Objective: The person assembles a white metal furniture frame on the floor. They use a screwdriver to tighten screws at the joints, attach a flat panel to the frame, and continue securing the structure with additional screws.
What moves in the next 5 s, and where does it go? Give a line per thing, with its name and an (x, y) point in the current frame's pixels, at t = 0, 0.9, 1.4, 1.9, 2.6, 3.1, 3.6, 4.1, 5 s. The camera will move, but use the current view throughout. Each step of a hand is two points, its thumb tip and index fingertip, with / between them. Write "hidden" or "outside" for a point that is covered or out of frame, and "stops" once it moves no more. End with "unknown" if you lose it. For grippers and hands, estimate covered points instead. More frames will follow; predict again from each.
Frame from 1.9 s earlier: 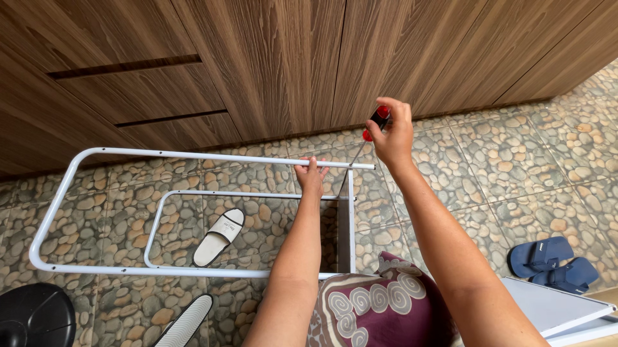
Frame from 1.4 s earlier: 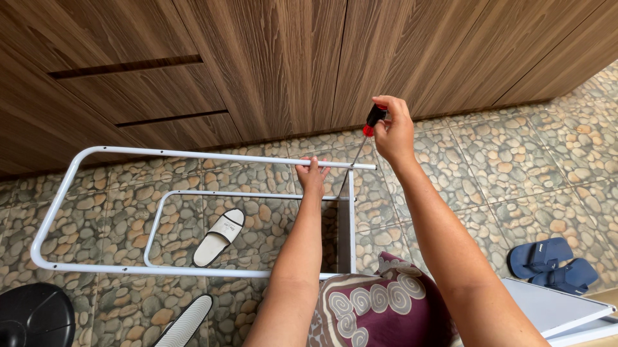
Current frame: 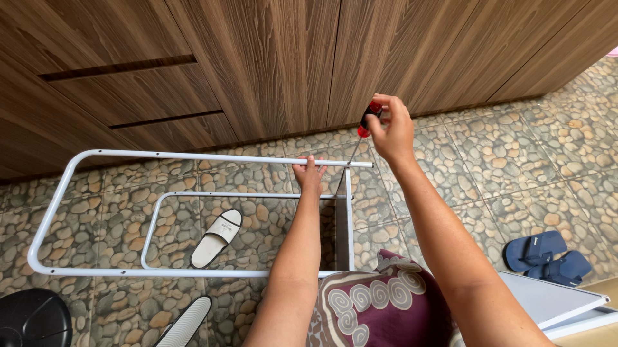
red and black screwdriver: (363, 132) (365, 135) (366, 133) (366, 132) (366, 135) (371, 137) (373, 142) (374, 136) (375, 135)
white U-shaped metal tube: (220, 157) (220, 158) (219, 157) (219, 157) (220, 156) (220, 157) (221, 159) (219, 158) (234, 167)
right hand: (369, 116)/(375, 102) (370, 119)/(371, 110) (367, 117)/(376, 106) (376, 118)/(376, 103) (376, 118)/(374, 106) (383, 123)/(374, 117) (371, 121)/(380, 118) (382, 117)/(394, 104) (386, 122)/(389, 111)

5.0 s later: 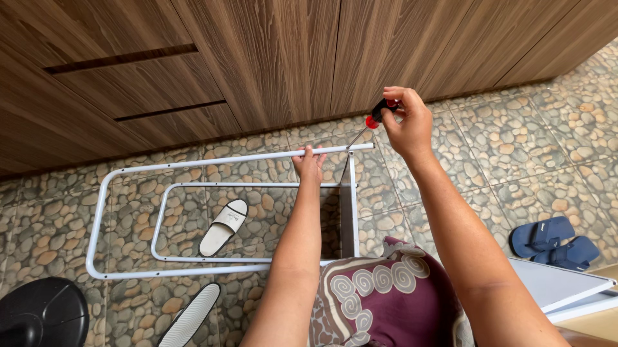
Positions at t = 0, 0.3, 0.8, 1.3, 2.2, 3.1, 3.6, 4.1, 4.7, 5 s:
red and black screwdriver: (372, 121) (392, 131) (431, 181) (432, 213) (398, 224) (390, 222) stops
white U-shaped metal tube: (236, 159) (243, 163) (265, 163) (269, 171) (277, 165) (265, 159) (236, 159) (223, 172) (264, 161) (270, 167)
small silver screw: hidden hidden hidden hidden hidden hidden (306, 145) (297, 158) (312, 166) (323, 167)
left hand: (309, 148)/(304, 148) (307, 148)/(301, 148) (304, 151)/(301, 150) (302, 154)/(303, 153) (343, 147)/(341, 143) (337, 145)/(337, 140) (305, 146)/(303, 141) (297, 157)/(293, 153) (323, 165)/(321, 163) (332, 170)/(330, 169)
right hand: (384, 109)/(386, 97) (414, 124)/(424, 111) (459, 184)/(468, 179) (458, 218)/(466, 218) (415, 214)/(414, 217) (350, 140)/(352, 138) (324, 148)/(322, 136) (307, 146)/(304, 140) (349, 142)/(349, 136) (360, 154)/(359, 151)

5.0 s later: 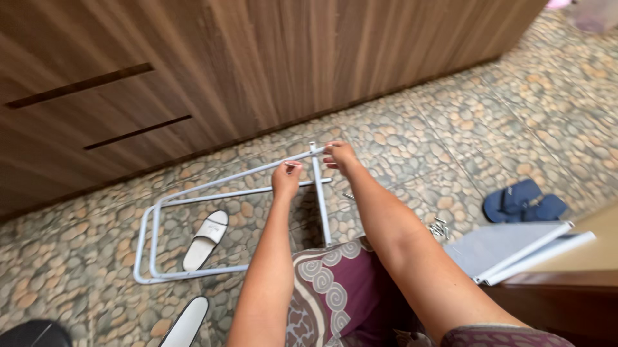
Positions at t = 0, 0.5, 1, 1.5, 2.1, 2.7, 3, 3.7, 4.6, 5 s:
white U-shaped metal tube: (243, 173) (236, 162) stops
small silver screw: (292, 165) (358, 172) hidden hidden hidden hidden hidden (357, 138) (308, 150) (300, 143)
left hand: (300, 166)/(299, 165) (361, 181)/(357, 180) (396, 192)/(393, 180) (398, 176)/(396, 167) (400, 167)/(398, 162) (399, 172)/(397, 167) (399, 174)/(397, 169) (356, 141)/(357, 137) (306, 153)/(306, 150) (295, 144)/(297, 143)
right hand: (327, 149)/(326, 146) (356, 170)/(359, 171) (437, 212)/(435, 207) (442, 193)/(438, 190) (456, 162)/(457, 150) (435, 166)/(433, 163) (436, 169)/(434, 166) (358, 138)/(360, 137) (311, 151)/(313, 149) (309, 148)/(304, 136)

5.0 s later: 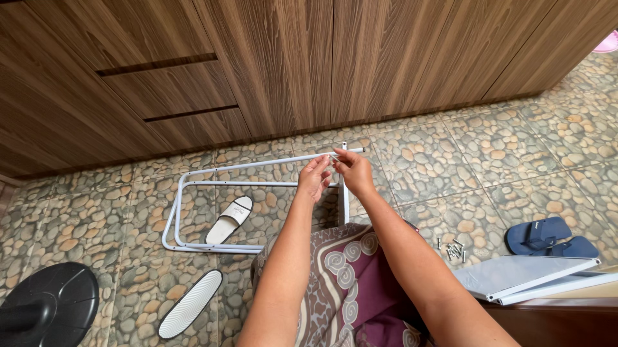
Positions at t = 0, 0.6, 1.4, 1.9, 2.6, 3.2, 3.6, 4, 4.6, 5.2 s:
white U-shaped metal tube: (268, 163) (268, 163) (268, 163) (268, 163) (268, 163) (268, 163) (268, 163) (268, 163) (236, 161) (196, 149)
small silver screw: (331, 158) (335, 158) (365, 159) (409, 163) (437, 183) hidden hidden hidden hidden hidden
left hand: (326, 159)/(328, 158) (330, 159)/(331, 157) (363, 156)/(362, 157) (396, 159)/(395, 156) (401, 174)/(395, 158) (390, 170)/(389, 161) (342, 154)/(342, 149) (228, 208)/(203, 209) (222, 224)/(222, 219) (238, 226)/(239, 224)
right hand: (338, 164)/(336, 152) (341, 162)/(342, 159) (373, 164)/(370, 157) (406, 167)/(408, 159) (436, 188)/(438, 177) (452, 253)/(452, 249) (444, 256)/(443, 255) (366, 156)/(361, 158) (318, 149)/(317, 144) (275, 117)/(275, 112)

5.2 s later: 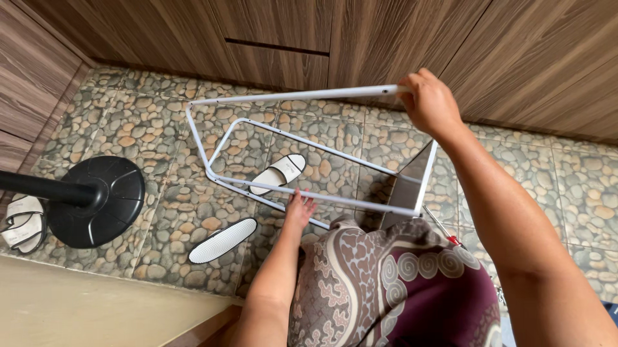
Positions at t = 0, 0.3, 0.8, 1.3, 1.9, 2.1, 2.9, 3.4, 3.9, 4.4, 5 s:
white U-shaped metal tube: (295, 95) (274, 82) (282, 115) (291, 117) (307, 128) stops
white U-frame with attached panel: (409, 188) (409, 188) (409, 188) (409, 188) (414, 193) (416, 193) (428, 199) (448, 185) (477, 183) (465, 176) (470, 205)
left hand: (298, 186)/(298, 182) (255, 181)/(259, 177) (259, 192)/(261, 195) (281, 189)/(279, 194) (382, 211)/(374, 214) (376, 223)/(373, 220) (373, 197)/(374, 200) (380, 210)/(375, 207) (368, 123)/(367, 132) (346, 108)/(352, 105) (356, 133)/(367, 133)
right hand: (403, 92)/(405, 86) (381, 103)/(383, 101) (363, 148)/(368, 137) (370, 152)/(369, 149) (422, 167)/(437, 181) (420, 175)/(428, 184) (436, 174)/(448, 173) (458, 168)/(466, 166) (486, 196)/(494, 193) (481, 224)/(491, 224) (479, 253)/(484, 257)

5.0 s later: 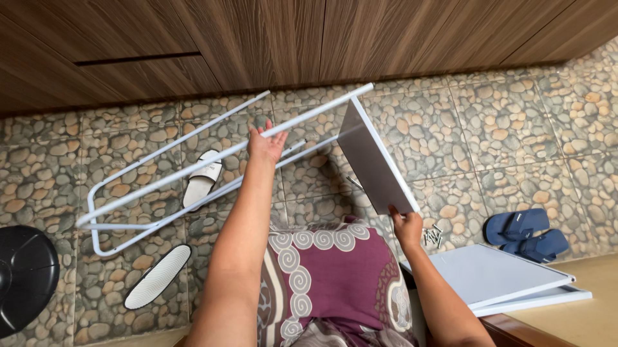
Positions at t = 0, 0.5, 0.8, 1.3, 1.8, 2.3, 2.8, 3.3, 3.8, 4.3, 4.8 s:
red and black screwdriver: (355, 185) (355, 185) (355, 185) (355, 185) (355, 185) (355, 185) (365, 189) (361, 185) (353, 184) (349, 235) (448, 291)
white U-frame with attached panel: (375, 164) (369, 168) (359, 171) (337, 130) (324, 144) (320, 148) (310, 152) (311, 152) (315, 166) stops
left hand: (251, 128)/(262, 125) (260, 141)/(270, 144) (261, 129)/(269, 137) (239, 129)/(249, 142) (230, 166)/(232, 168) (241, 195)/(244, 195) (233, 205)/(236, 209) (237, 193)/(233, 197) (256, 160)/(250, 147) (262, 204)/(254, 191) (293, 186)/(290, 177)
right hand: (390, 206)/(397, 208) (392, 211)/(395, 204) (380, 212)/(379, 204) (348, 183)/(353, 176) (331, 206)/(335, 200) (334, 204)/(336, 195) (369, 203)/(376, 184) (356, 191)/(358, 188) (341, 175)/(341, 174) (342, 210)/(345, 202) (416, 230)/(427, 218)

